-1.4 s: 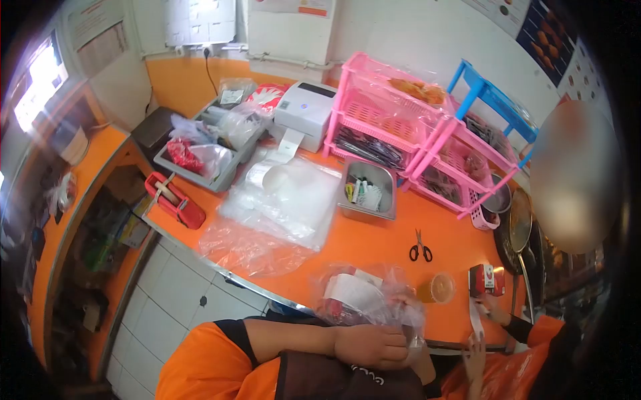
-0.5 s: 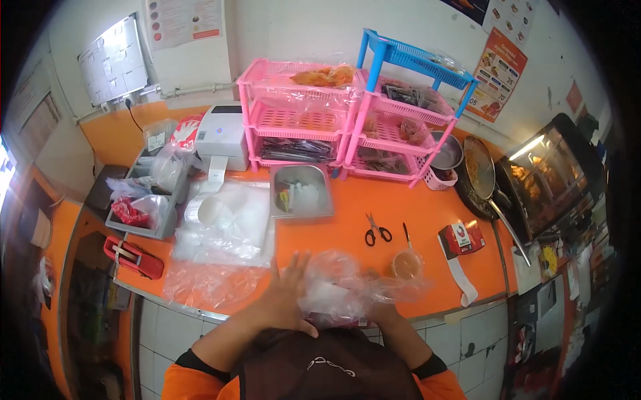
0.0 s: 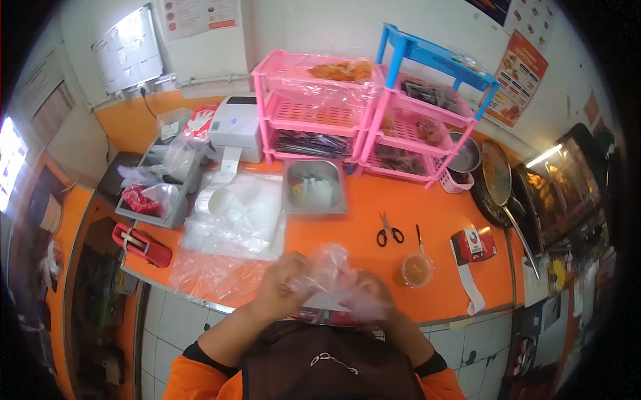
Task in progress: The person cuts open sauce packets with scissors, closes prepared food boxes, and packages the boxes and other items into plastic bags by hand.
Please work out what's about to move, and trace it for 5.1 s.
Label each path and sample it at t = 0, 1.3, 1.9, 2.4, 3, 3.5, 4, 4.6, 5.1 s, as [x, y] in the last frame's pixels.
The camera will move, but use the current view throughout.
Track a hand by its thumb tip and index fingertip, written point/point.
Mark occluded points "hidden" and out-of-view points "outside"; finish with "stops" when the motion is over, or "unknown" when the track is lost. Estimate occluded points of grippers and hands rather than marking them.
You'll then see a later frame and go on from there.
red food box in clear plastic bag: [335, 298] [351, 297] [355, 287] [328, 264] [296, 273] [303, 285] [301, 286] [315, 284] [309, 297]
thin white zip ties: hidden hidden hidden hidden [315, 173] [358, 254] [355, 259] [366, 256] [366, 256]
left hand: [313, 291]/[317, 278] [334, 311]/[341, 265] [355, 303]/[365, 275] [323, 296]/[331, 271] [295, 275]/[303, 272] [295, 277]/[294, 268] [305, 285]/[297, 280] [316, 292]/[314, 278] [316, 283]/[316, 277]
right hand: [343, 302]/[351, 282] [337, 286]/[337, 277] [283, 299]/[286, 308] [248, 263]/[251, 262] [323, 178]/[322, 176] [373, 245]/[370, 244] [370, 272]/[370, 271] [318, 294]/[317, 284] [332, 286]/[336, 274]

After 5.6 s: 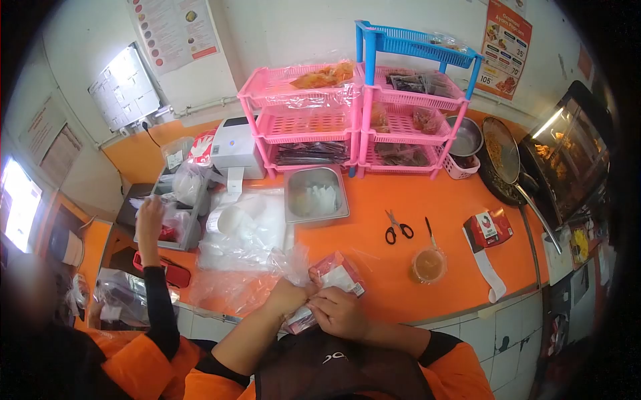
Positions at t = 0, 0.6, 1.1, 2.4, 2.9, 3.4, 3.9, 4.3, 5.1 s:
red food box in clear plastic bag: [322, 290] [317, 301] [314, 298] [309, 299] [308, 294] [316, 289] stops
left hand: [318, 287]/[317, 279] [324, 285]/[321, 278] [317, 286]/[315, 277] [316, 285]/[320, 271] [317, 284]/[318, 278] [312, 284]/[311, 280] [310, 291]/[310, 272] [309, 293]/[308, 267] [315, 297]/[307, 286]
right hand: [312, 309]/[314, 304] [333, 273]/[321, 270] [341, 275]/[340, 271] [334, 281]/[329, 278] [322, 298]/[319, 288] [314, 290]/[316, 290] [312, 294]/[314, 299] [310, 301]/[316, 296] [325, 282]/[325, 287]

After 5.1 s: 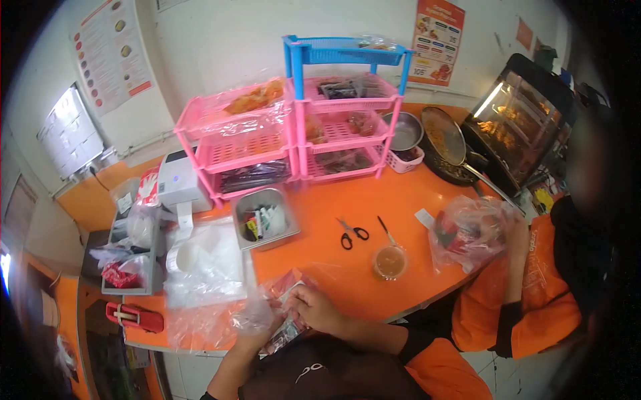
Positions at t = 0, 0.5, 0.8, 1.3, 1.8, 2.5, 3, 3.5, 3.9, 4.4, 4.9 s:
red food box in clear plastic bag: [282, 312] [276, 310] [287, 310] [290, 308] [273, 315] [72, 383] [52, 336] hidden hidden hidden hidden
left hand: [285, 317]/[275, 307] [289, 317]/[273, 296] [283, 315]/[276, 306] [282, 319]/[283, 313] [242, 314]/[243, 298] [62, 373]/[66, 375] [49, 345]/[50, 346] unknown
right hand: [290, 300]/[292, 305] [285, 304]/[287, 308] [296, 186]/[296, 186] [300, 178]/[300, 178] [392, 211]/[401, 214] [245, 323]/[251, 318] [197, 320]/[203, 317] unknown

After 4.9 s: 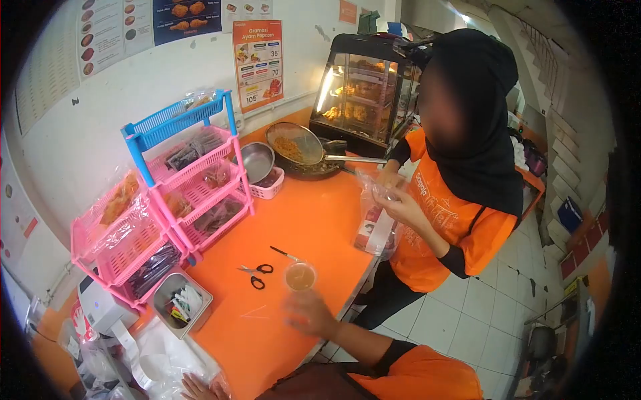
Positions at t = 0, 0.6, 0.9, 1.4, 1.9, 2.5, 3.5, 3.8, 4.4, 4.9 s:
lidded plastic cup of brown sauce: [299, 278] [285, 310] [306, 298] [289, 285] [295, 281] stops
pack of small clear plastic bags: hidden hidden hidden hidden hidden [95, 392] outside [93, 392] [85, 391] [88, 365]
left hand: [217, 383]/[190, 375] [215, 381]/[189, 373] [214, 381]/[189, 372] [193, 377]/[185, 374] [200, 380]/[188, 375] outside outside outside/[95, 399] unknown
right hand: [286, 324]/[285, 309] [278, 321]/[272, 300] [294, 307]/[291, 287] [272, 295]/[275, 269] [280, 309]/[286, 288] [272, 356]/[268, 353] [273, 354]/[273, 351] [270, 354]/[272, 351] stops

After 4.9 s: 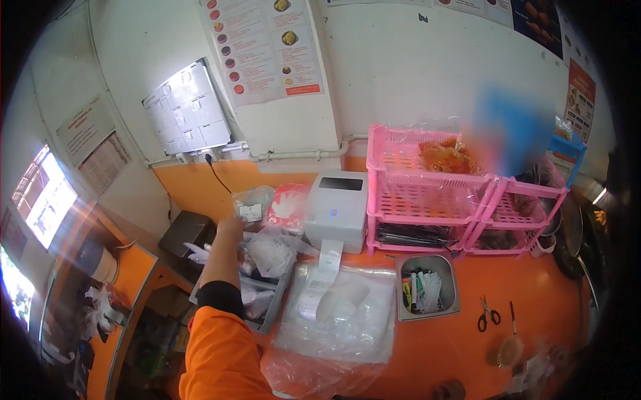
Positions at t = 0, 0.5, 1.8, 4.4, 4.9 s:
pack of small clear plastic bags: [250, 240] [234, 200] [426, 393] hidden hidden
left hand: [240, 230]/[241, 225] [221, 204]/[226, 203] [415, 395]/[436, 391] unknown
right hand: [439, 388]/[442, 386] [436, 388]/[438, 386] [455, 385]/[462, 371] [446, 390]/[447, 388] [444, 388]/[446, 387]

